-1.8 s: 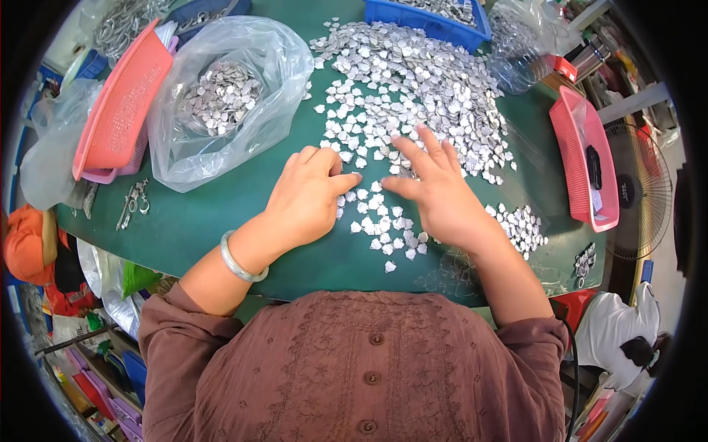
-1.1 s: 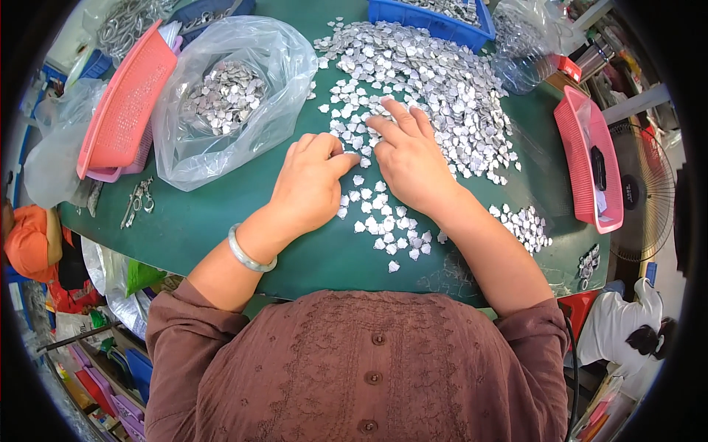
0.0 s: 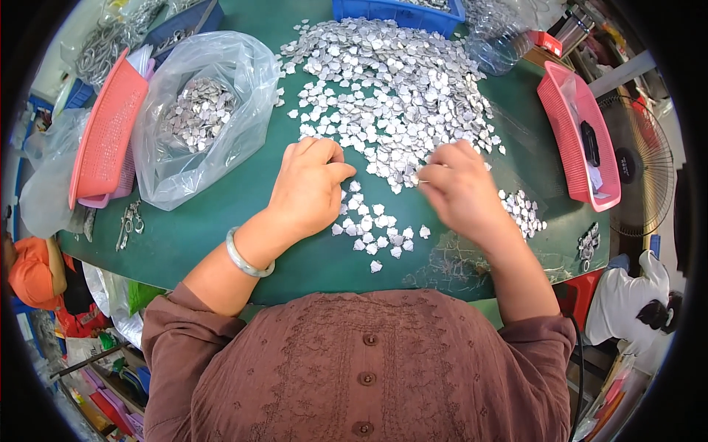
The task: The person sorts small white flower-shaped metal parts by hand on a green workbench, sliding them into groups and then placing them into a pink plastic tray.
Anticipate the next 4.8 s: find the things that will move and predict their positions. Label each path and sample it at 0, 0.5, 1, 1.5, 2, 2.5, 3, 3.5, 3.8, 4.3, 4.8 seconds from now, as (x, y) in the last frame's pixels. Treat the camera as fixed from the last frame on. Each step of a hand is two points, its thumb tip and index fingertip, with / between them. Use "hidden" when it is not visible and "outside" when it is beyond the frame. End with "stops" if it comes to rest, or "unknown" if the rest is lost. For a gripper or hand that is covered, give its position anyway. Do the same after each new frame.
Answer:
small white flower-shaped metal part: hidden hidden hidden (403, 193) (403, 193) (403, 193) (403, 193) (396, 197) (405, 210) stops
small white flower-shaped metal part: hidden hidden hidden hidden hidden hidden hidden hidden (410, 182) (423, 194) (427, 202)
left hand: (326, 181)/(349, 174) (332, 188)/(361, 180) (337, 188)/(365, 179) (349, 201)/(369, 198) (349, 198)/(373, 195) (353, 197)/(381, 193) (344, 195)/(372, 191) (346, 196)/(368, 196) (349, 195)/(375, 194) (354, 192)/(385, 187) (349, 199)/(376, 197)
right hand: (426, 186)/(426, 181) (400, 191)/(385, 184) (410, 203)/(387, 189) (433, 211)/(413, 201) (419, 201)/(420, 199) (413, 200)/(415, 197) (421, 204)/(420, 201) (418, 208)/(399, 198) (433, 195)/(418, 184) (439, 200)/(425, 190) (439, 200)/(420, 193)

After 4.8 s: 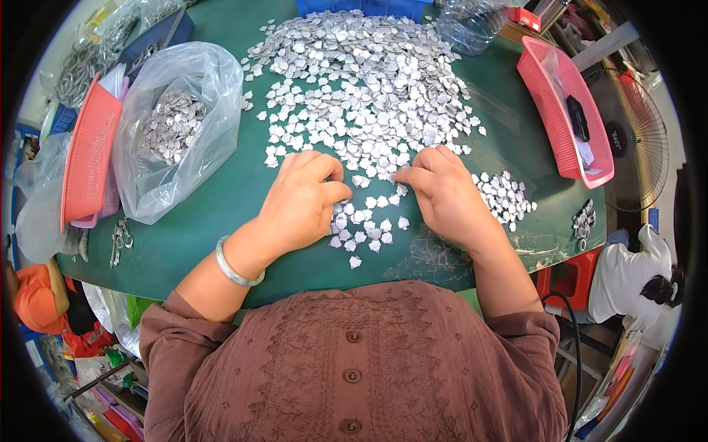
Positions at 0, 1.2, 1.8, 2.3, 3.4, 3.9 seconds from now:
left hand: (324, 196)/(351, 191) (325, 189)/(358, 180) (335, 184)/(364, 174) (332, 190)/(354, 186) (340, 201)/(375, 194) (345, 192)/(376, 184)
right hand: (417, 188)/(397, 183) (416, 187)/(405, 182) (412, 193)/(396, 185) (407, 182)/(390, 172) (421, 185)/(411, 179) (430, 179)/(417, 174)

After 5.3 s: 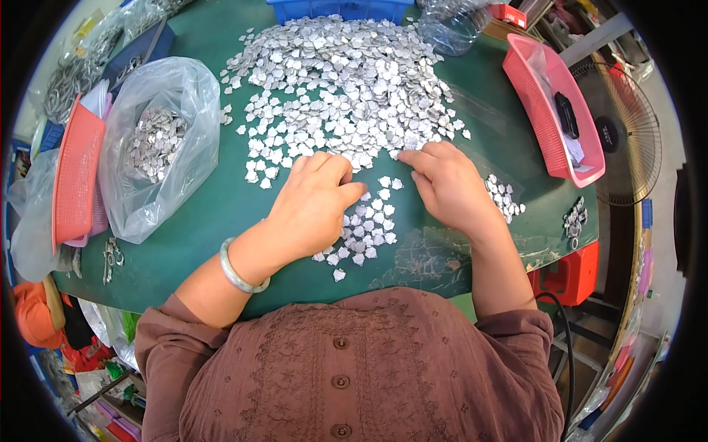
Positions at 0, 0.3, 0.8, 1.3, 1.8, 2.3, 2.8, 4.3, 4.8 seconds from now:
left hand: (332, 199)/(363, 192) (320, 187)/(355, 165) (313, 186)/(345, 164) (307, 184)/(339, 169) (311, 182)/(348, 162) (327, 180)/(349, 167) (346, 176)/(348, 169) (299, 200)/(326, 190) (293, 195)/(322, 179)
right hand: (415, 176)/(400, 166) (407, 189)/(388, 178) (413, 164)/(405, 162) (406, 176)/(378, 166) (409, 179)/(382, 171) (416, 165)/(401, 164) (405, 178)/(386, 175) (387, 186)/(360, 175) (388, 184)/(361, 174)

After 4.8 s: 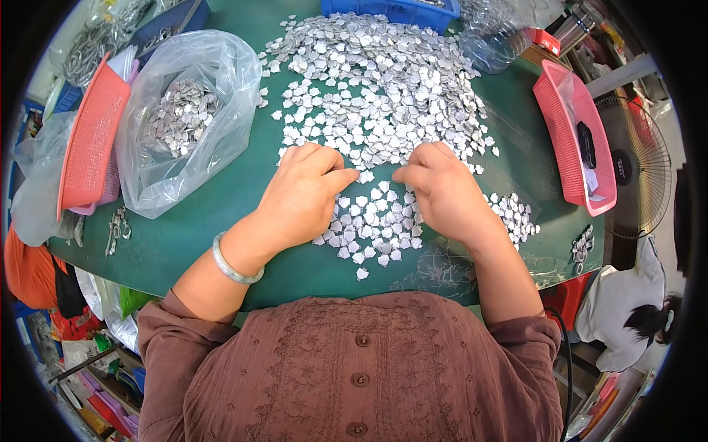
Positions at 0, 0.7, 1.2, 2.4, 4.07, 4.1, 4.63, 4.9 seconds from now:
left hand: (323, 188)/(354, 176) (322, 191)/(351, 187) (330, 194)/(363, 190) (317, 176)/(350, 162) (314, 176)/(341, 168) (314, 177)/(341, 170) (327, 174)/(361, 160) (328, 179)/(360, 171)
right hand: (418, 190)/(393, 176) (418, 187)/(395, 183) (413, 188)/(383, 171) (408, 182)/(401, 176) (405, 180)/(383, 163) (403, 178)/(382, 162) (404, 182)/(386, 169) (405, 187)/(387, 173)

